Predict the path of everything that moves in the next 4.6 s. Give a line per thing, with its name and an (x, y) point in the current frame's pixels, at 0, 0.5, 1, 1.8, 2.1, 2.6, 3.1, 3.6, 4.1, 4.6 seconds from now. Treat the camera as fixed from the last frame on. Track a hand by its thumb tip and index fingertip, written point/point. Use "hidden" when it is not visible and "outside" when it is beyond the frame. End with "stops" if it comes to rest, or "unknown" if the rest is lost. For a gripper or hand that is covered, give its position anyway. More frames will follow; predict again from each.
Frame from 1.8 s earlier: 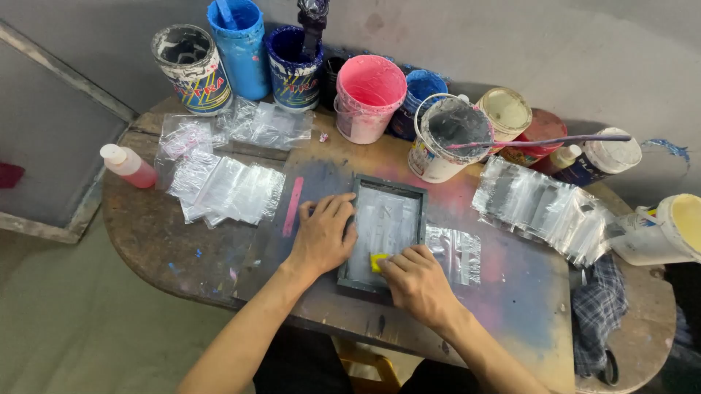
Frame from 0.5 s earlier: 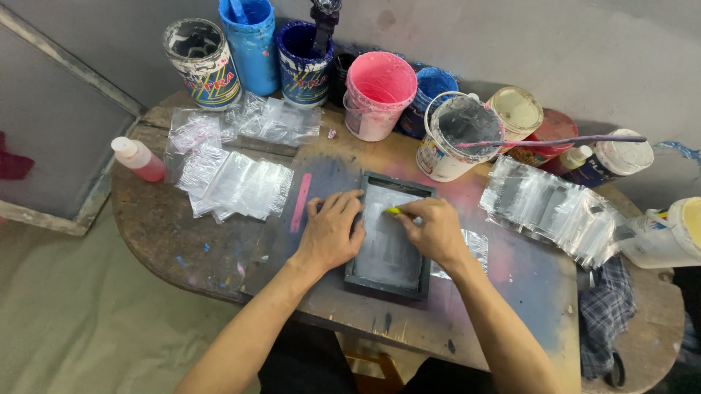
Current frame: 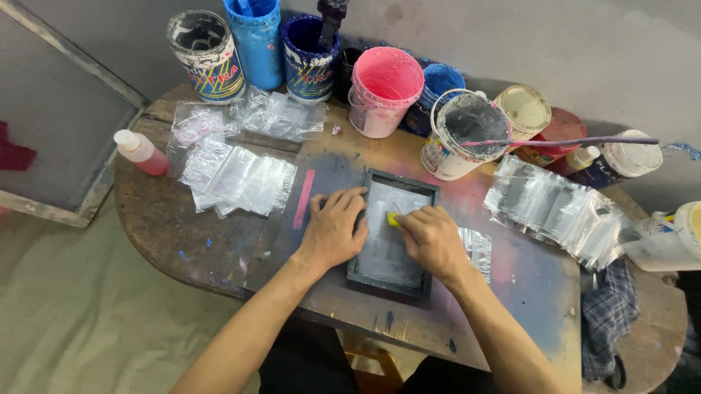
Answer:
small yellow squeegee: (392, 219) (388, 264) (396, 247) (388, 262) (401, 228) (395, 271) (392, 269) (389, 246) (400, 197) (389, 224)
right hand: (399, 225)/(396, 225) (397, 269)/(394, 270) (399, 254)/(400, 258) (393, 270)/(393, 269) (407, 233)/(405, 231) (401, 278)/(399, 283) (399, 275)/(396, 278) (393, 253)/(392, 256) (408, 202)/(408, 195) (396, 229)/(395, 230)

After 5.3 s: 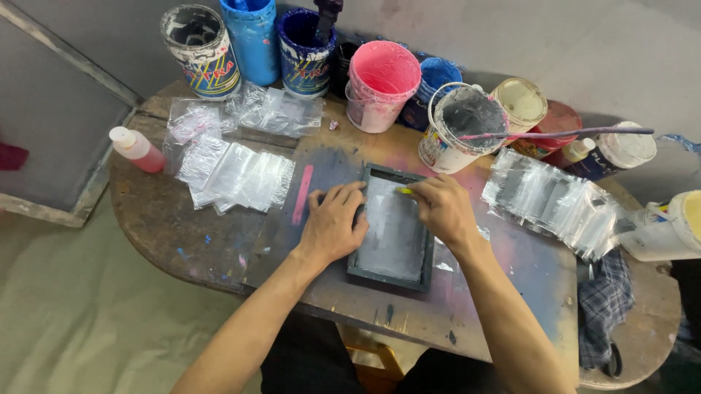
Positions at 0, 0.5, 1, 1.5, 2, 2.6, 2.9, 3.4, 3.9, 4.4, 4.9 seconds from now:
small yellow squeegee: (405, 190) (401, 247) (405, 209) (385, 214) (395, 233) (397, 221) (386, 261) (394, 188) (371, 225) (379, 252) (397, 183)
right hand: (412, 191)/(411, 191) (411, 251)/(405, 255) (417, 212)/(413, 210) (392, 214)/(389, 217) (401, 236)/(401, 235) (408, 225)/(401, 225) (397, 263)/(389, 265) (401, 190)/(398, 190) (378, 225)/(373, 231) (392, 253)/(386, 254) (409, 185)/(405, 184)

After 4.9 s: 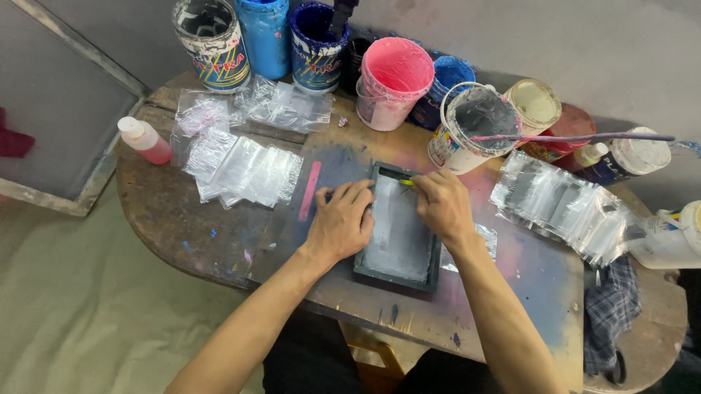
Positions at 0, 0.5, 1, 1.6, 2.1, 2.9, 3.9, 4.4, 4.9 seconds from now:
small yellow squeegee: (406, 183) (390, 236) (393, 264) (395, 233) (405, 195) (395, 267) (425, 264) (456, 271) (456, 271)
left hand: (368, 212)/(370, 204) (368, 213)/(371, 203) (369, 213)/(371, 203) (373, 214)/(372, 203) (373, 213)/(372, 203) (372, 213)/(372, 203) (372, 213)/(369, 204) (374, 204)/(372, 203) (383, 203)/(366, 199)
right hand: (419, 184)/(415, 184) (402, 233)/(396, 238) (402, 260)/(397, 260) (402, 233)/(401, 235) (416, 192)/(414, 188) (403, 257)/(397, 258) (424, 250)/(438, 242) (467, 255)/(467, 218) (461, 254)/(460, 216)

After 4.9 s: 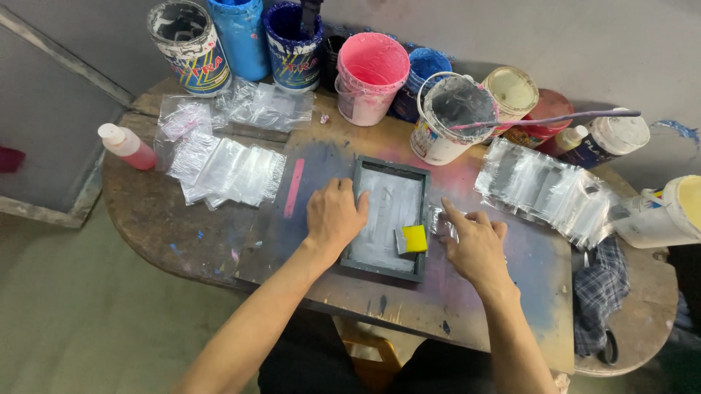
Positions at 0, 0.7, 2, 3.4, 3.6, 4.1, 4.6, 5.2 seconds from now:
small black screen-printing frame: (386, 218) (389, 216) (391, 216) (354, 210) stops
left hand: (366, 194)/(349, 192) (359, 192)/(350, 187) (359, 194)/(351, 182) (325, 185)/(317, 179) stops
right hand: (448, 242)/(444, 204) (447, 241)/(448, 205) (447, 242)/(449, 205) (459, 242)/(460, 205) stops

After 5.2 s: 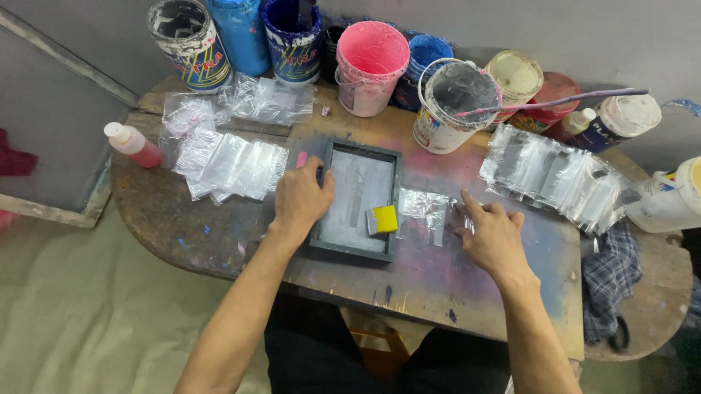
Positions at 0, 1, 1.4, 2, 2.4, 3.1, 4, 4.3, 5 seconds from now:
small yellow squeegee: (382, 220) (382, 220) (382, 220) (382, 220) (382, 220) (382, 220) (382, 218) (378, 216) (361, 174)
left hand: (329, 174)/(321, 168) (328, 175)/(320, 165) (328, 175)/(327, 160) stops
right hand: (460, 231)/(464, 194) (460, 232)/(462, 196) (459, 233)/(453, 201) (458, 232)/(455, 204) (458, 232)/(457, 202) (416, 210)/(421, 206) (389, 216)/(400, 225) (387, 214)/(397, 220) (366, 175)/(368, 173)

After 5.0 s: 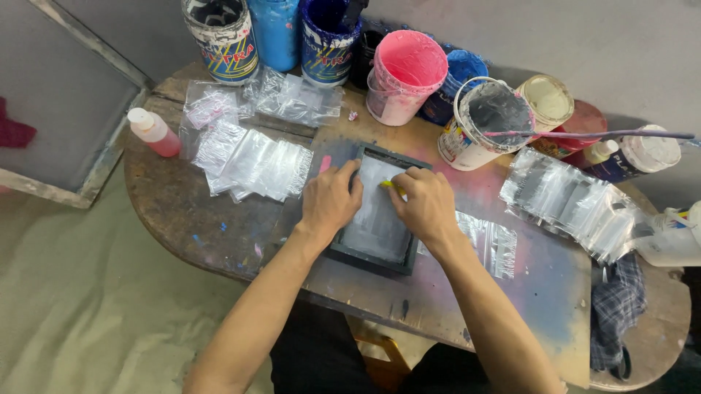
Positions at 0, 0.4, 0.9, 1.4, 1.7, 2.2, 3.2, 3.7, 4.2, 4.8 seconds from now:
small yellow squeegee: (388, 185) (375, 216) (390, 191) (370, 236) (386, 189) (367, 235) (382, 201) (378, 230) (377, 192) (371, 241)
right hand: (393, 186)/(395, 185) (378, 224)/(382, 229) (398, 198)/(394, 194) (376, 242)/(372, 241) (393, 193)/(390, 189) (374, 242)/(370, 239) (387, 205)/(384, 203) (388, 236)/(382, 233) (382, 197)/(378, 198) (375, 248)/(373, 249)

